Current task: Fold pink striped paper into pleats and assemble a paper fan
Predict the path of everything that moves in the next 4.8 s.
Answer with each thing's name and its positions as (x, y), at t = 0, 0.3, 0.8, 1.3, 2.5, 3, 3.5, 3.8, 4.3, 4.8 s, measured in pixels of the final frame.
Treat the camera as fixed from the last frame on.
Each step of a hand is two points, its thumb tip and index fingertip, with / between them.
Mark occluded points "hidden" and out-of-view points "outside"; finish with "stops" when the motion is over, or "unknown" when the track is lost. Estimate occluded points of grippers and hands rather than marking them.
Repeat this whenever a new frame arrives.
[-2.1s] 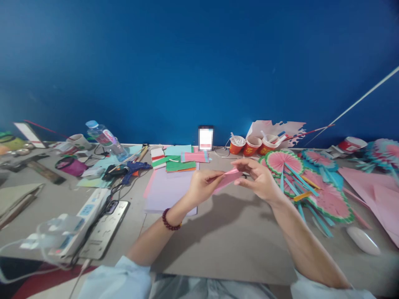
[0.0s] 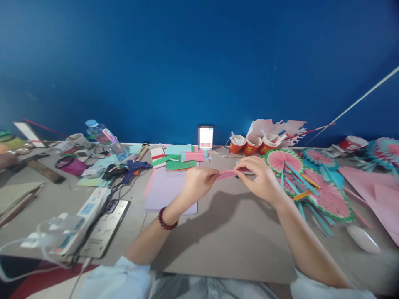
pink pleated paper with blue trim: (226, 174) (227, 178) (228, 174) (227, 175) (217, 177) (223, 175) (224, 176) (223, 176) (219, 181) (219, 194)
left hand: (214, 175)/(220, 178) (222, 178)/(224, 180) (220, 173)/(221, 172) (220, 173)/(221, 173) (204, 159)/(206, 160) (204, 167)/(208, 166) (204, 171)/(209, 168) (204, 172)/(209, 170) (203, 176)/(206, 176) (199, 188)/(203, 190)
right hand: (237, 171)/(235, 172) (232, 176)/(230, 177) (239, 172)/(236, 173) (239, 172)/(236, 173) (234, 176)/(229, 171) (239, 165)/(237, 161) (241, 161)/(239, 160) (241, 162)/(238, 161) (234, 172)/(233, 168) (235, 185)/(231, 185)

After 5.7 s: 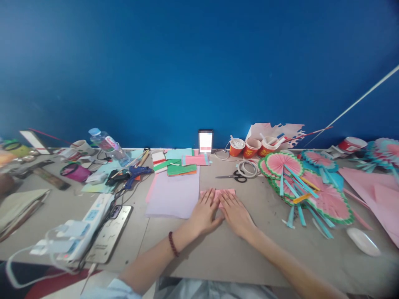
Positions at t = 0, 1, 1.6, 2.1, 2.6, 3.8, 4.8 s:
left hand: (223, 218)/(221, 194) (217, 212)/(212, 195) (213, 214)/(213, 198) (198, 200)/(209, 191) (199, 197)/(205, 183) (208, 191)/(209, 195) (208, 196)/(211, 194)
right hand: (224, 206)/(218, 194) (225, 209)/(224, 195) (224, 211)/(224, 196) (237, 204)/(228, 195) (242, 201)/(229, 192) (231, 190)/(228, 192) (235, 195)/(231, 197)

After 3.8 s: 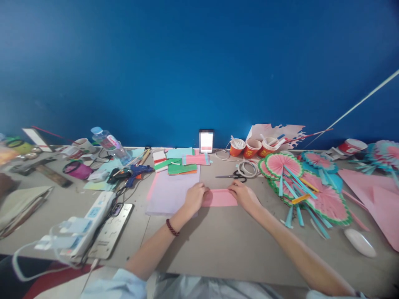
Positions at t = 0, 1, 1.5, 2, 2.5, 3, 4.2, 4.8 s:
pink pleated paper with blue trim: (220, 198) (219, 199) (219, 199) (219, 200) (220, 200) (221, 201) (220, 202) (228, 195)
left hand: (208, 190)/(209, 194) (207, 195)/(210, 193) (206, 196)/(208, 196) (205, 197)/(206, 200) (201, 208)/(208, 200) (207, 195)/(211, 193) (211, 196)/(213, 198) (225, 196)/(227, 196)
right hand: (231, 190)/(228, 191) (234, 195)/(231, 197) (236, 198)/(230, 198) (236, 202)/(228, 197) (240, 207)/(230, 198) (235, 199)/(229, 200) (234, 195)/(231, 198) (236, 190)/(237, 184)

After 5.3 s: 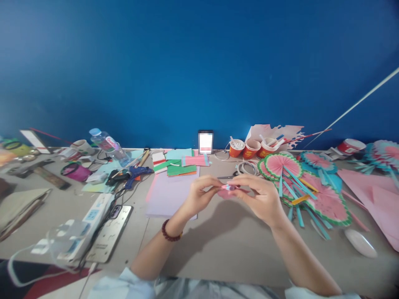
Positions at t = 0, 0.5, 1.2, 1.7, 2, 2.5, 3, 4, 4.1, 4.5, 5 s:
pink pleated paper with blue trim: (226, 192) (227, 179) (226, 196) (230, 182) (229, 177) (226, 170) (215, 182) (220, 182) (220, 182) (223, 183) (224, 181)
left hand: (223, 188)/(224, 191) (226, 181)/(227, 181) (227, 175)/(227, 178) (226, 179)/(224, 188) (223, 176)/(218, 183) (210, 170)/(211, 166) (219, 174)/(220, 170) (219, 178)/(220, 173) (220, 179)/(221, 173) (220, 179)/(224, 172) (222, 179)/(225, 174)
right hand: (231, 190)/(228, 185) (232, 179)/(227, 177) (229, 170)/(228, 168) (240, 158)/(239, 157) (241, 157)/(241, 158) (240, 158)/(241, 159) (225, 168)/(225, 168) (229, 175)/(225, 175) (229, 176)/(225, 175) (230, 175)/(225, 172) (230, 175)/(228, 176)

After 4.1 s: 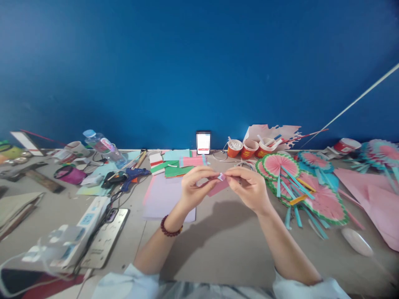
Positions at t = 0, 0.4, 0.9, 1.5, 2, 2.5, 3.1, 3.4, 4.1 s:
right hand: (227, 178)/(223, 177) (228, 177)/(223, 175) (228, 178)/(226, 179) (227, 179)/(223, 179) (225, 183)/(221, 179) (224, 182)/(222, 181) (222, 177)/(220, 175) (225, 168)/(225, 169) (226, 177)/(227, 176)

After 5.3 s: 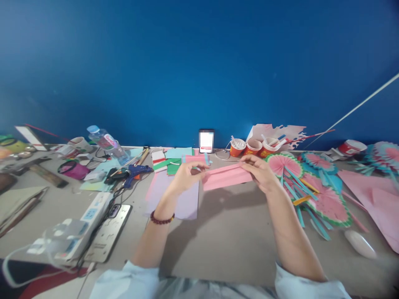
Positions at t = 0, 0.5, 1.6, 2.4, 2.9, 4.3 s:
pink pleated paper with blue trim: (226, 176) (219, 197) (220, 197) stops
left hand: (207, 174)/(209, 170) (202, 193)/(208, 193) (216, 210)/(217, 193) (215, 195)/(215, 196) (223, 194)/(225, 193) (222, 200)/(225, 195)
right hand: (240, 165)/(241, 162) (232, 190)/(231, 191) (232, 205)/(228, 193) (236, 194)/(231, 194) (235, 190)/(231, 190) (235, 195)/(230, 193)

